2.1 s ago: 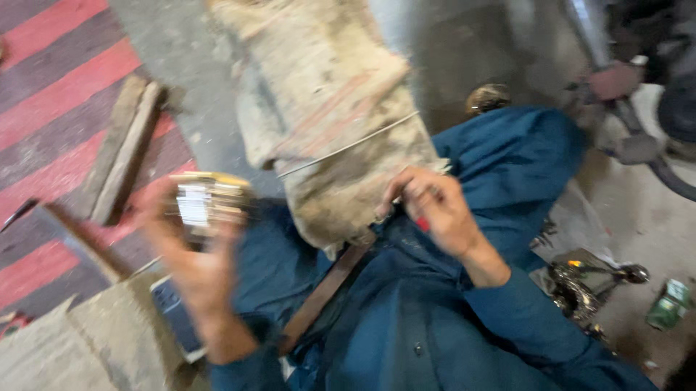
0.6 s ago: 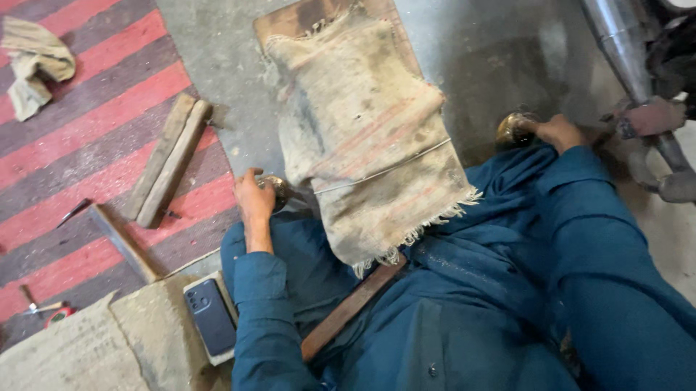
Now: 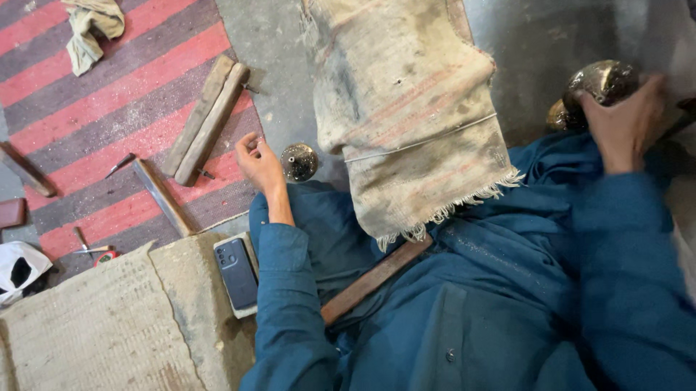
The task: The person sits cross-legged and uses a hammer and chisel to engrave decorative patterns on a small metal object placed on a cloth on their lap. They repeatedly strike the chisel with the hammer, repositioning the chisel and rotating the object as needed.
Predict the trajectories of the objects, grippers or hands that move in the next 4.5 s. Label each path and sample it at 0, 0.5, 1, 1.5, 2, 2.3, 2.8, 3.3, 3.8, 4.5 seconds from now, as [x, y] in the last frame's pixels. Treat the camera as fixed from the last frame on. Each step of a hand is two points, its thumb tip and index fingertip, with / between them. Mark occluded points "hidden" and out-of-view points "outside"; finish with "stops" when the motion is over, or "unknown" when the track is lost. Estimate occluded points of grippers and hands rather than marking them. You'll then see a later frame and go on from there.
engraved brass cone: [601, 87] [526, 193] [461, 139] [468, 157] [420, 138] [418, 143] [414, 151] stops
dark wooden mallet stick: [375, 279] [375, 279] [375, 279] [375, 279] [375, 279] [375, 279] [375, 279] [375, 279] [389, 276] [348, 264]
small steel chisel: hidden hidden hidden hidden hidden hidden [503, 139] [547, 112] [516, 102] [416, 117]
thin white cord: [422, 142] [422, 142] [406, 144] [404, 141] [370, 197] [397, 177] [444, 141] [440, 142] [407, 172] [407, 172]
left hand: [256, 129]/[247, 119] [258, 135]/[253, 124] [390, 162]/[384, 145] [390, 158]/[376, 149] [437, 239]/[435, 228] [417, 197]/[411, 187] [415, 156]/[408, 151] [388, 182]/[383, 160] [374, 283]/[365, 273] [314, 299]/[320, 251]
right hand: [576, 84]/[640, 60] [508, 218]/[553, 152] [443, 177]/[490, 94] [448, 193]/[501, 119] [407, 173]/[440, 98] [421, 179]/[424, 109] [467, 135]/[472, 127] [531, 102]/[536, 98] [509, 114]/[507, 97] [410, 132]/[407, 109]

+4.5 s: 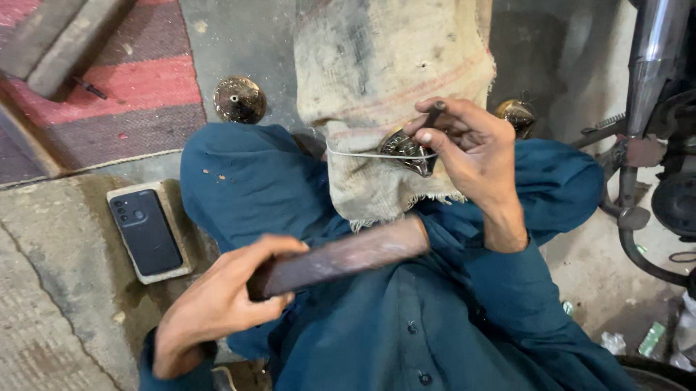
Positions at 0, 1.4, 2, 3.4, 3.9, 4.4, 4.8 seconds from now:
dark wooden mallet stick: [332, 261] [303, 104] [330, 105] [319, 94] [306, 93] [350, 83] [373, 70]
left hand: [289, 294]/[299, 243] [283, 137]/[307, 72] [301, 141]/[331, 66] [303, 110]/[342, 46] [285, 116]/[326, 50] [315, 135]/[339, 44] [312, 94]/[371, 32]

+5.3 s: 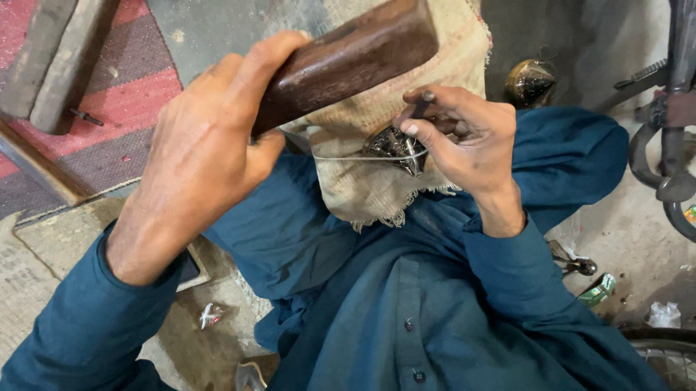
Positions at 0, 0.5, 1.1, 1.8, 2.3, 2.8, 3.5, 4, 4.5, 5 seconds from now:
dark wooden mallet stick: [304, 85] [280, 90] [280, 77] [310, 49] [306, 74] [293, 59] [333, 56] [337, 50] [315, 55] [336, 32]
small steel chisel: [420, 110] [417, 114] [418, 107] [414, 105] [431, 101] [421, 109] [429, 105] [427, 102] [424, 106] [421, 101]
left hand: [274, 129]/[292, 38] [277, 118]/[319, 33] [278, 106]/[316, 19] [261, 73]/[320, 8] [278, 131]/[291, 29] [278, 80]/outside [301, 82]/[368, 7] [305, 83]/outside [298, 69]/outside [303, 66]/outside
right hand: [409, 121]/[415, 95] [406, 121]/[413, 98] [407, 119]/[414, 105] [409, 121]/[409, 91] [422, 116]/[425, 85] [417, 121]/[419, 101] [417, 118]/[422, 94] [419, 116]/[422, 95] [419, 117]/[422, 88] [417, 117]/[418, 95]

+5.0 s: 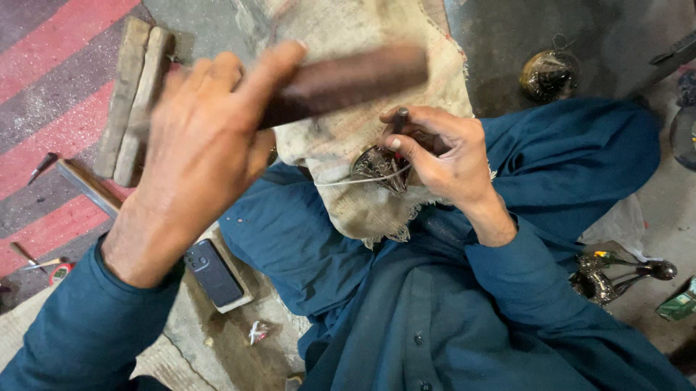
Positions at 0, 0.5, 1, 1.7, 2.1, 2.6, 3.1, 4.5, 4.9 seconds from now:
dark wooden mallet stick: [283, 96] [283, 104] [308, 96] [253, 87] [322, 84] [299, 84] [324, 79] [272, 162] [276, 176]
small steel chisel: [396, 126] [410, 119] [410, 126] [411, 122] [407, 128] [408, 126] [406, 125] [479, 105] [468, 122]
left hand: [266, 124]/[292, 51] [264, 137]/[290, 62] [274, 142]/[299, 62] [260, 86]/[319, 36] [283, 112]/[317, 54] [279, 109]/[320, 43] [280, 105]/[325, 45] [279, 193]/[259, 147] [380, 201]/[404, 153]
right hand: [395, 141]/[391, 121] [401, 134]/[399, 112] [402, 139]/[403, 117] [402, 137]/[403, 118] [399, 140]/[403, 121] [401, 139]/[403, 118] [402, 140]/[403, 117] [471, 115]/[469, 99] [461, 136]/[456, 121]

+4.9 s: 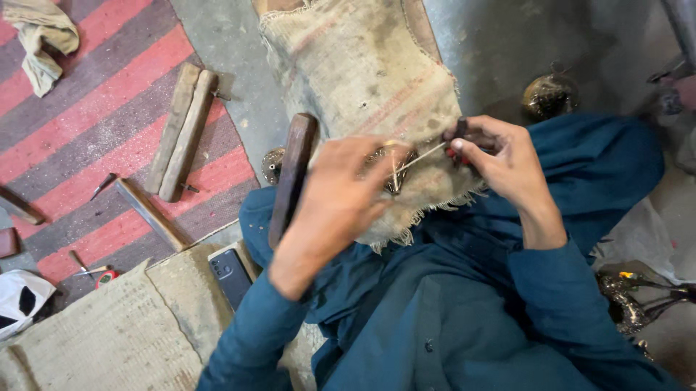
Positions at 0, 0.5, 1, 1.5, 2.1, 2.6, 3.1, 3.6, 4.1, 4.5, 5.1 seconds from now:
dark wooden mallet stick: [291, 179] [291, 179] [293, 175] [298, 212] [288, 193] [281, 187] [282, 196] [289, 176] [277, 186] [275, 186] [284, 172]
small steel chisel: [459, 133] [475, 152] [390, 146] [352, 158] [357, 160] [359, 157] [362, 158] [361, 154] [360, 156] [363, 152] [371, 147]
left hand: [377, 199]/[393, 152] [416, 186]/[388, 148] [305, 201]/[272, 174] [311, 237]/[285, 208] [294, 226]/[267, 182] [294, 221]/[249, 182] [283, 213]/[258, 175] [292, 211]/[264, 167] [281, 206]/[262, 160] [274, 198]/[262, 157] [287, 209]/[253, 156]
right hand: [453, 145]/[449, 132] [459, 166]/[452, 147] [390, 163]/[383, 140] [359, 170]/[346, 150] [362, 170]/[352, 154] [362, 164]/[354, 146] [368, 161]/[357, 145] [369, 160]/[355, 145] [366, 163]/[351, 146] [368, 160]/[356, 144] [371, 158]/[363, 140]

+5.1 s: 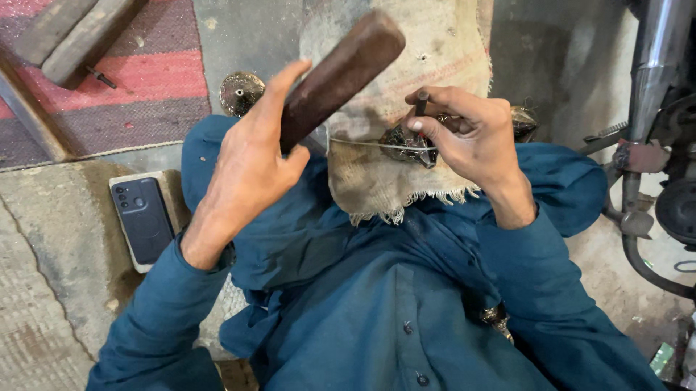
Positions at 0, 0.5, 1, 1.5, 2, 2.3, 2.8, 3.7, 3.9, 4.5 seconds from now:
dark wooden mallet stick: [318, 98] [289, 101] [332, 91] [308, 89] [336, 57] [299, 73] [295, 77] [354, 45] [286, 52] [347, 56]
small steel chisel: [420, 108] [423, 106] [420, 110] [421, 108] [419, 108] [420, 105] [425, 104] [433, 107] [442, 100] [437, 103]
left hand: [300, 145]/[297, 60] [275, 124]/[306, 53] [292, 130]/[324, 61] [293, 115]/[319, 52] [298, 115]/[328, 34] [292, 93]/[333, 24] [279, 91]/[327, 26] [324, 73]/outside [287, 58]/[356, 9] [318, 63]/[376, 4]
right hand: [414, 121]/[415, 97] [413, 116]/[415, 93] [416, 118]/[419, 95] [415, 121]/[414, 94] [414, 119]/[414, 95] [413, 120]/[414, 96] [420, 116]/[420, 88] [424, 118]/[431, 101] [428, 114]/[435, 92] [427, 114]/[435, 90]

